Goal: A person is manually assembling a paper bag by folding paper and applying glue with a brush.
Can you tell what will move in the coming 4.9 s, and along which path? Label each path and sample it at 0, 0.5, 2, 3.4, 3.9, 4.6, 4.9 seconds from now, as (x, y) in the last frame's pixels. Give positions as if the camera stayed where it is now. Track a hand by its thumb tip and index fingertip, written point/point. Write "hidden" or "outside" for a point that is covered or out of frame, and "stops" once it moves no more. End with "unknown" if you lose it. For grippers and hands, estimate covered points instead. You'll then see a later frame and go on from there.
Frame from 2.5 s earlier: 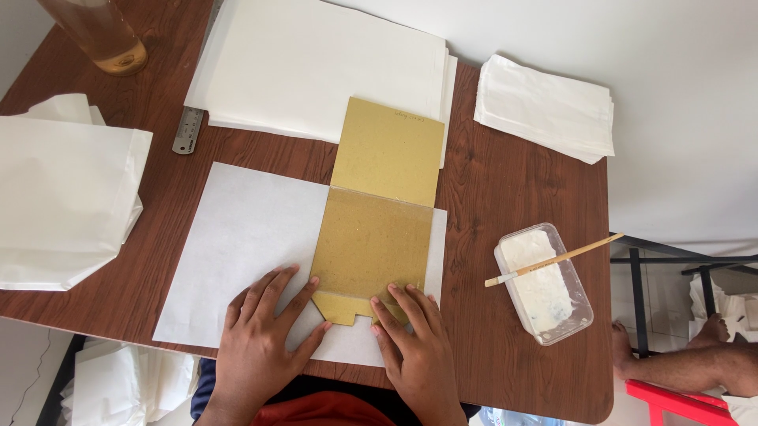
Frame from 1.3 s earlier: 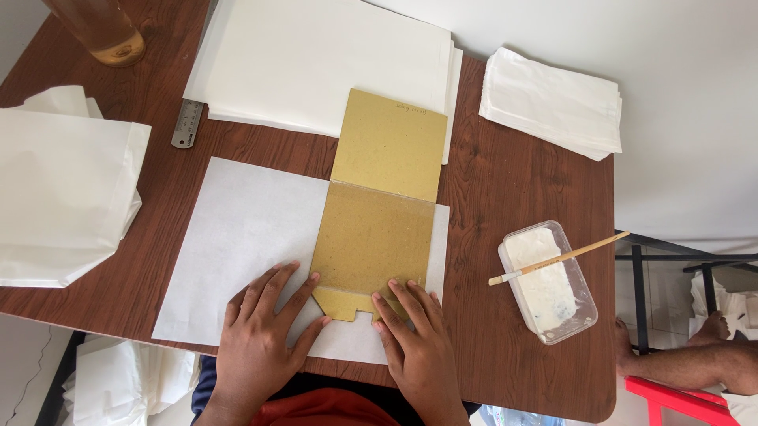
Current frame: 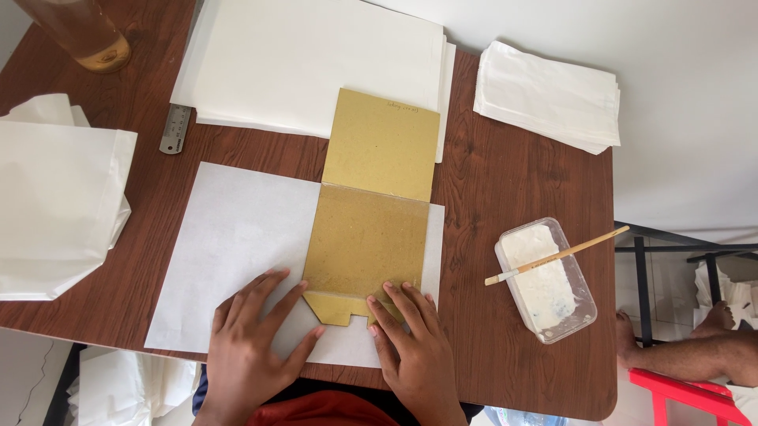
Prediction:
white paper sheet: (280, 257) (285, 264) (373, 282) (369, 276) stops
left hand: (320, 326)/(305, 285) (232, 334)/(217, 336) (352, 293)/(369, 227) (348, 257)/(365, 228) (360, 288)/(370, 224) (367, 286)/(375, 213) (367, 287)/(375, 212)
right hand: (375, 328)/(370, 299) (377, 327)/(370, 300) (414, 313)/(412, 284) (318, 390)/(303, 316) (332, 423)/(307, 365) (405, 303)/(418, 258) (401, 303)/(410, 264)

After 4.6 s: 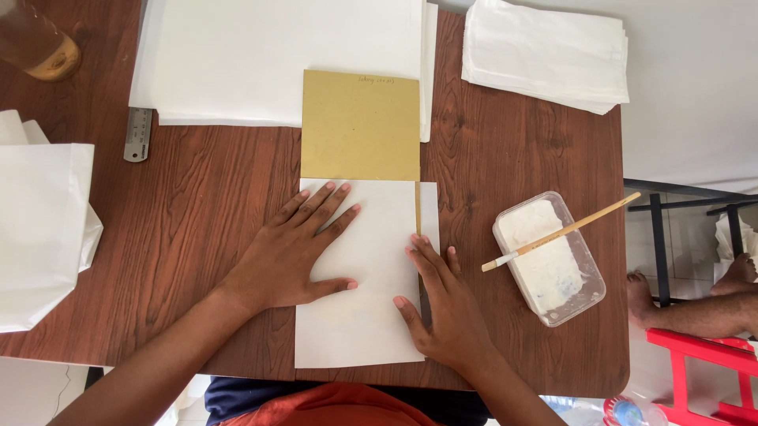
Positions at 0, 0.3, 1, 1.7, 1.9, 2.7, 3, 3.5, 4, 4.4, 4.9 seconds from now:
white paper sheet: (364, 272) (362, 271) (362, 272) (361, 271) (361, 269) (363, 274) (362, 271) (359, 277) (360, 258) (359, 267) (265, 252)
left hand: (357, 282)/(359, 205) (358, 283)/(358, 204) (355, 293)/(363, 210) (354, 298)/(367, 210) (353, 302)/(367, 209) (357, 304)/(368, 213) (354, 304)/(366, 213) (359, 292)/(369, 207) (375, 387)/(415, 284) (331, 347)/(330, 341) unknown
right hand: (399, 297)/(409, 249) (395, 297)/(401, 255) (394, 300)/(391, 259) (396, 298)/(394, 260) (398, 300)/(394, 264) outside/(283, 373) (374, 374)/(359, 339) (421, 284)/(419, 260) (436, 279)/(424, 252) (442, 283)/(422, 252) (394, 303)/(399, 275)

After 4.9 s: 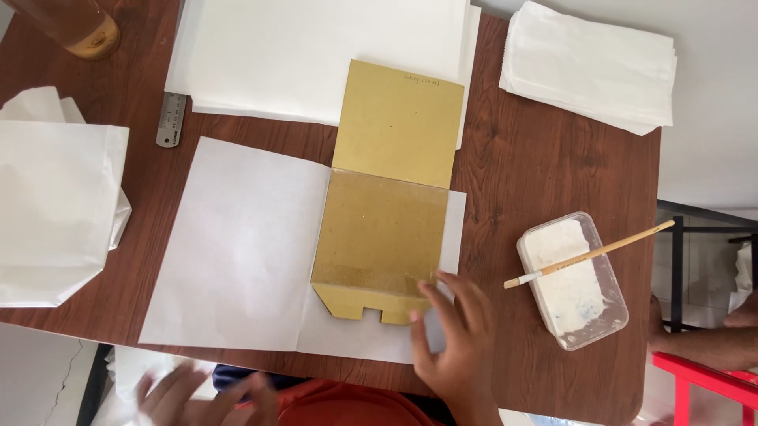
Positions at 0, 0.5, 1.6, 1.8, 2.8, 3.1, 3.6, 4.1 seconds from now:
right hand: (414, 311)/(421, 285) (387, 321)/(390, 290) stops

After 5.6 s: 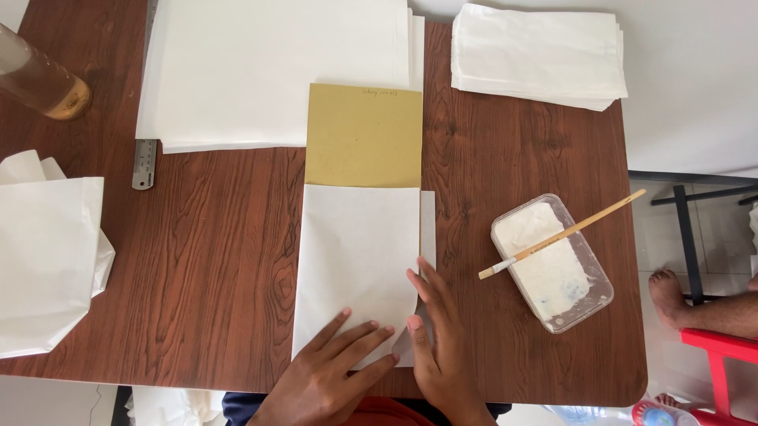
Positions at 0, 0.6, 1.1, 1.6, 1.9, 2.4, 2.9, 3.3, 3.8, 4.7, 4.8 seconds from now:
left hand: (376, 366)/(392, 358) (367, 307)/(379, 258) (370, 311)/(380, 255) (363, 322)/(382, 267) (365, 325)/(383, 270) (366, 327)/(383, 270) (357, 292)/(379, 254) (358, 292)/(382, 232) stops
right hand: (413, 316)/(409, 272) (401, 316)/(404, 273) (416, 327)/(433, 281) (430, 322)/(439, 278) (430, 320)/(439, 280) (425, 320)/(434, 280) (403, 314)/(419, 281) (358, 342)/(337, 325) outside/(274, 362) (316, 109)/(334, 93) (312, 103)/(333, 87)

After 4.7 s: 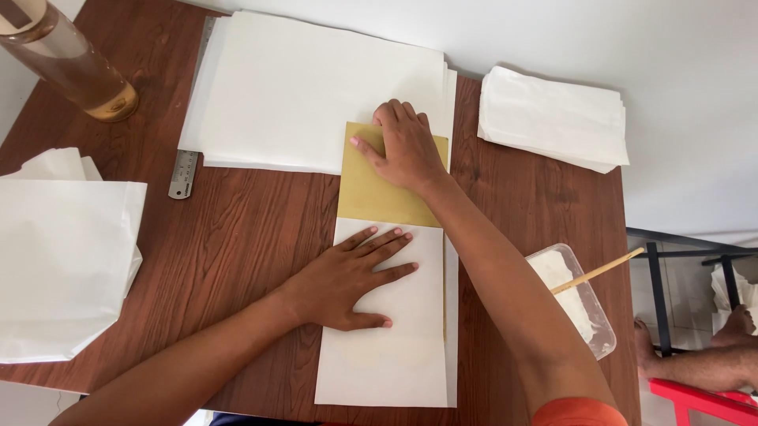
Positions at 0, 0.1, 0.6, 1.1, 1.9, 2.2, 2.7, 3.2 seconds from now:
left hand: (392, 325)/(417, 268) (392, 325)/(417, 267) (394, 326)/(416, 263) (395, 336)/(421, 268) (393, 349)/(423, 273) (393, 347)/(424, 271) (391, 306)/(421, 272) (398, 322)/(426, 275)
right hand: (359, 142)/(378, 129) (357, 136)/(379, 124) (359, 125)/(386, 120) (359, 137)/(378, 127) (357, 137)/(376, 128) (357, 135)/(377, 126) (328, 395)/(318, 334) outside/(310, 405)

